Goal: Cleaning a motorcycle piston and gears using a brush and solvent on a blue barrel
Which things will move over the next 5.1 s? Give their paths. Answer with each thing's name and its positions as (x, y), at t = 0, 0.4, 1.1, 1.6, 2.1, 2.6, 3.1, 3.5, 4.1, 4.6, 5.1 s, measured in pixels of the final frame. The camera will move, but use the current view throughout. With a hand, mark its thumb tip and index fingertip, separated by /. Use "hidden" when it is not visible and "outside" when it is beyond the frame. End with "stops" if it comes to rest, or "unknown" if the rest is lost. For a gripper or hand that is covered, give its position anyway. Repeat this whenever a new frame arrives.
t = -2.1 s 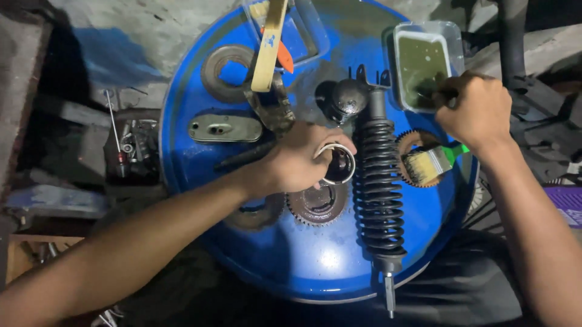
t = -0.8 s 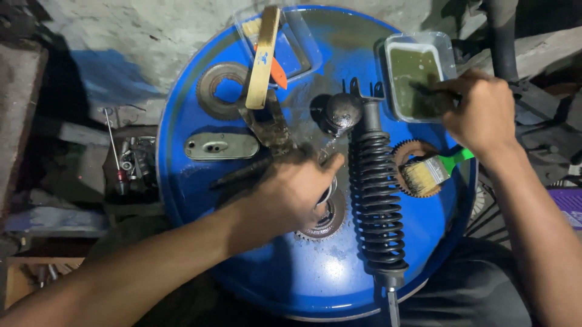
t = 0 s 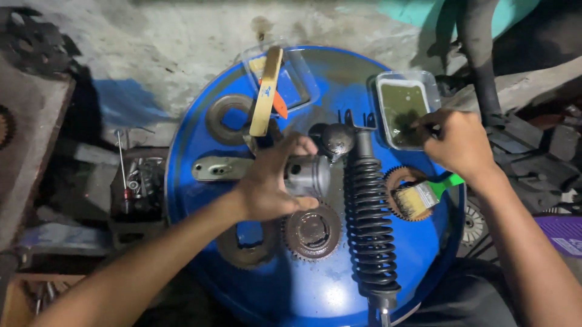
silver piston: (306, 176) (325, 169) (322, 178) (322, 177) (321, 180) (322, 181) (319, 185) (320, 187) (323, 183) (328, 156) (441, 98)
small black scrub brush: (418, 130) (356, 160) (330, 190) (335, 185) (345, 174) (338, 178) (337, 186) (345, 175) (334, 177) (406, 117) (499, 87)
left hand: (319, 207)/(315, 155) (342, 200)/(335, 161) (351, 194)/(342, 175) (320, 193)/(341, 172) (324, 197)/(336, 173) (326, 182)/(336, 169) (326, 187)/(335, 174) (320, 200)/(335, 175) (323, 196)/(333, 175) (335, 147)/(334, 136) (443, 111)/(450, 83)
right hand: (428, 135)/(420, 124) (382, 167)/(373, 163) (346, 190)/(341, 194) (351, 182)/(352, 193) (362, 173)/(361, 178) (355, 182)/(352, 184) (357, 191)/(358, 201) (357, 185)/(354, 186) (353, 184)/(351, 186) (418, 120)/(420, 121) (507, 86)/(508, 98)

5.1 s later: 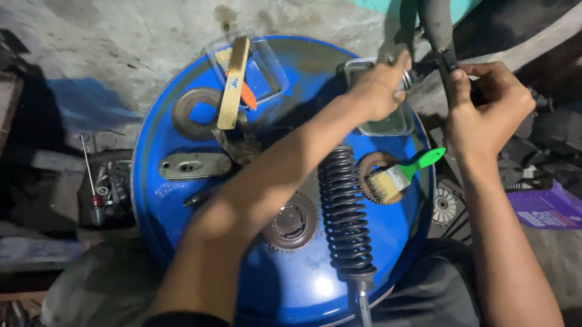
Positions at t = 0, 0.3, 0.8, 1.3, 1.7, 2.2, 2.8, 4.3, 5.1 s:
silver piston: (402, 82) (398, 85) (393, 91) (387, 96) (388, 95) (389, 93) hidden (402, 102) (419, 96)
small black scrub brush: (449, 65) (454, 62) (446, 63) (445, 64) (440, 65) stops
left hand: (404, 94)/(409, 66) (383, 113)/(408, 73) (384, 117)/(398, 93) (379, 111)/(385, 86) (373, 115)/(401, 71) (378, 115)/(390, 79) (387, 115)/(407, 71) (390, 131)/(402, 94) (406, 104)/(420, 94)
right hand: (456, 63)/(458, 76) (465, 66)/(464, 74) (455, 67)/(457, 76) (452, 63)/(452, 77) (450, 69)/(454, 80) (450, 63)/(452, 77) (445, 67)/(446, 77) (449, 67)/(449, 75) (451, 68)/(450, 75)

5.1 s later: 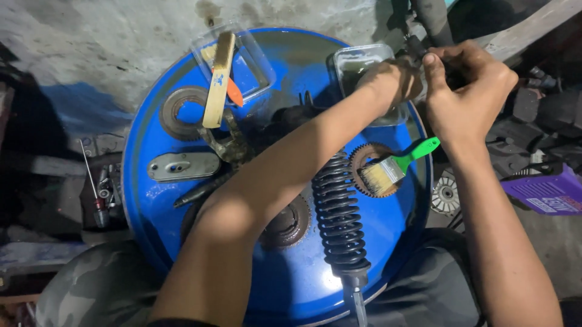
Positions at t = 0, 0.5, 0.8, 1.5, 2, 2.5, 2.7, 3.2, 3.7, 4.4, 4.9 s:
silver piston: (409, 84) (393, 82) (382, 81) (394, 82) (391, 69) (390, 70) (384, 75) (392, 75) (390, 77) (396, 77) (397, 80)
small black scrub brush: (417, 48) (417, 48) (415, 48) (425, 46) (428, 44) (439, 40) (435, 64) (445, 63) (416, 53) (440, 63) (438, 54)
left hand: (397, 93)/(411, 81) (356, 102)/(373, 76) (356, 105)/(372, 87) (367, 104)/(398, 58) (375, 96)/(390, 50) (382, 99)/(380, 60) (375, 108)/(378, 59) (382, 98)/(387, 51) (378, 96)/(387, 56) (379, 99)/(399, 57) (374, 99)/(403, 47)
right hand: (430, 51)/(431, 59) (428, 51)/(430, 59) (427, 50)/(429, 60) (437, 48)/(437, 57) (441, 47)/(439, 57) (453, 51)/(448, 56) (429, 75)/(435, 62) (438, 96)/(444, 69) (406, 80)/(425, 68) (412, 68)/(432, 60) (422, 67)/(435, 66)

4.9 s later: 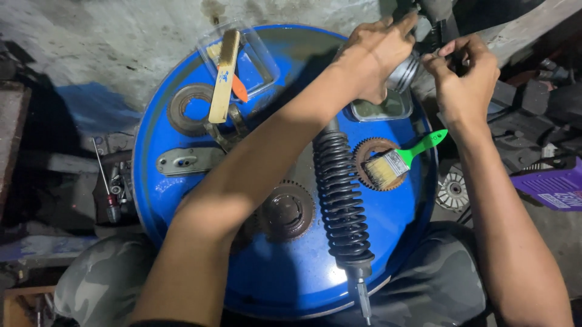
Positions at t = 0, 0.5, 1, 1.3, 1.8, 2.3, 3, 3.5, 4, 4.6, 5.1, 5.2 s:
silver piston: (404, 72) (401, 69) (406, 68) (396, 65) (402, 71) (402, 61) (400, 67) (387, 80) (357, 75) (133, 101) (139, 120) (145, 114)
small black scrub brush: (446, 44) (426, 41) (438, 55) (437, 38) (446, 61) (430, 44) (427, 66) (416, 59) (403, 55) (325, 92) (352, 75) (350, 78)
left hand: (380, 92)/(410, 38) (388, 90)/(405, 35) (388, 95)/(409, 41) (383, 89)/(400, 36) (380, 85)/(400, 41) (394, 85)/(397, 37) (389, 92)/(391, 51) (358, 110)/(372, 67) (350, 104)/(354, 64) (149, 128)/(134, 92) (152, 149)/(141, 110) (160, 144)/(146, 101)
right hand: (430, 58)/(442, 56) (408, 64)/(431, 59) (421, 76)/(429, 66) (426, 53)/(445, 51) (412, 69)/(437, 59) (413, 60)/(429, 62) (412, 82)/(418, 78) (412, 77)/(416, 76) (396, 77)/(401, 73) (332, 115)/(335, 112) (352, 100)/(359, 100) (351, 102)/(356, 101)

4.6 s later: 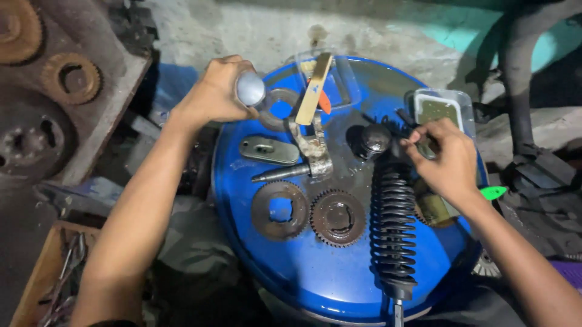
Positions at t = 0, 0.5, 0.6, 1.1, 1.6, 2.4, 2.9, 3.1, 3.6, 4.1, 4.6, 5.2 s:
silver piston: (250, 89) (248, 105) (258, 102) (250, 109) (244, 112) (259, 110) (257, 107) (260, 104) (248, 103) (303, 88) (327, 88) (324, 90)
small black scrub brush: (409, 123) (441, 114) (437, 116) (416, 106) (359, 74) (369, 74) (410, 35) (336, 100) (322, 111) (329, 121) (335, 122) (341, 122)
wooden wire brush: (314, 88) (314, 88) (314, 88) (314, 88) (314, 88) (351, 76) (373, 66) (381, 66) stops
orange-handled paintbrush: (322, 97) (322, 97) (322, 97) (322, 97) (322, 97) (342, 80) (363, 79) (372, 77) stops
clear plastic brush tray: (327, 81) (327, 81) (327, 81) (327, 81) (328, 81) (353, 74) (361, 70) stops
forked metal bracket with spindle: (314, 150) (314, 150) (314, 150) (314, 150) (314, 150) (314, 150) (314, 150) (314, 150) (324, 153) (333, 154) stops
left hand: (253, 113)/(253, 82) (250, 131)/(252, 98) (260, 128)/(262, 91) (250, 135)/(251, 103) (245, 136)/(245, 107) (259, 135)/(261, 102) (251, 131)/(257, 104) (256, 124)/(263, 99) (251, 120)/(251, 96) (304, 110)/(309, 76) (320, 114)/(327, 79) (293, 109)/(285, 77)
right hand: (409, 144)/(413, 142) (434, 135)/(441, 137) (431, 137)/(437, 137) (405, 141)/(407, 131) (358, 94)/(362, 87) (359, 104)/(371, 94) (382, 78)/(395, 61) (332, 114)/(333, 97) (317, 162)/(337, 143) (334, 168)/(352, 153) (333, 165)/(352, 153) (334, 166)/(348, 151)

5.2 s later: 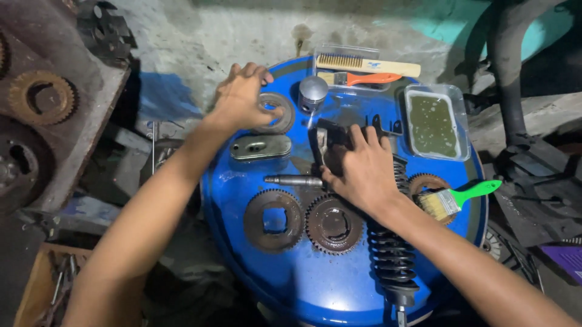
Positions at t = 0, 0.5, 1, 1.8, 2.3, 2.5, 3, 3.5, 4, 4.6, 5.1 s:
silver piston: (312, 94) (314, 92) (314, 93) (306, 88) (307, 85) (302, 77) stops
small black scrub brush: (331, 127) (365, 139) (361, 141) (359, 145) (358, 147) (354, 146) (357, 147) (356, 146) (359, 148) stops
left hand: (281, 115)/(270, 82) (309, 116)/(302, 88) (310, 115)/(304, 86) (316, 106)/(296, 84) (316, 99)/(297, 76) (313, 93)/(287, 76) (312, 99)/(286, 80) (309, 100)/(285, 78) (302, 103)/(285, 81) (302, 101)/(288, 81) (294, 92)/(280, 71)
right hand: (327, 173)/(340, 157) (353, 186)/(358, 175) (350, 189)/(353, 179) (351, 194)/(354, 183) (350, 195)/(354, 186) (350, 196)/(354, 186) (353, 198)/(355, 187) stops

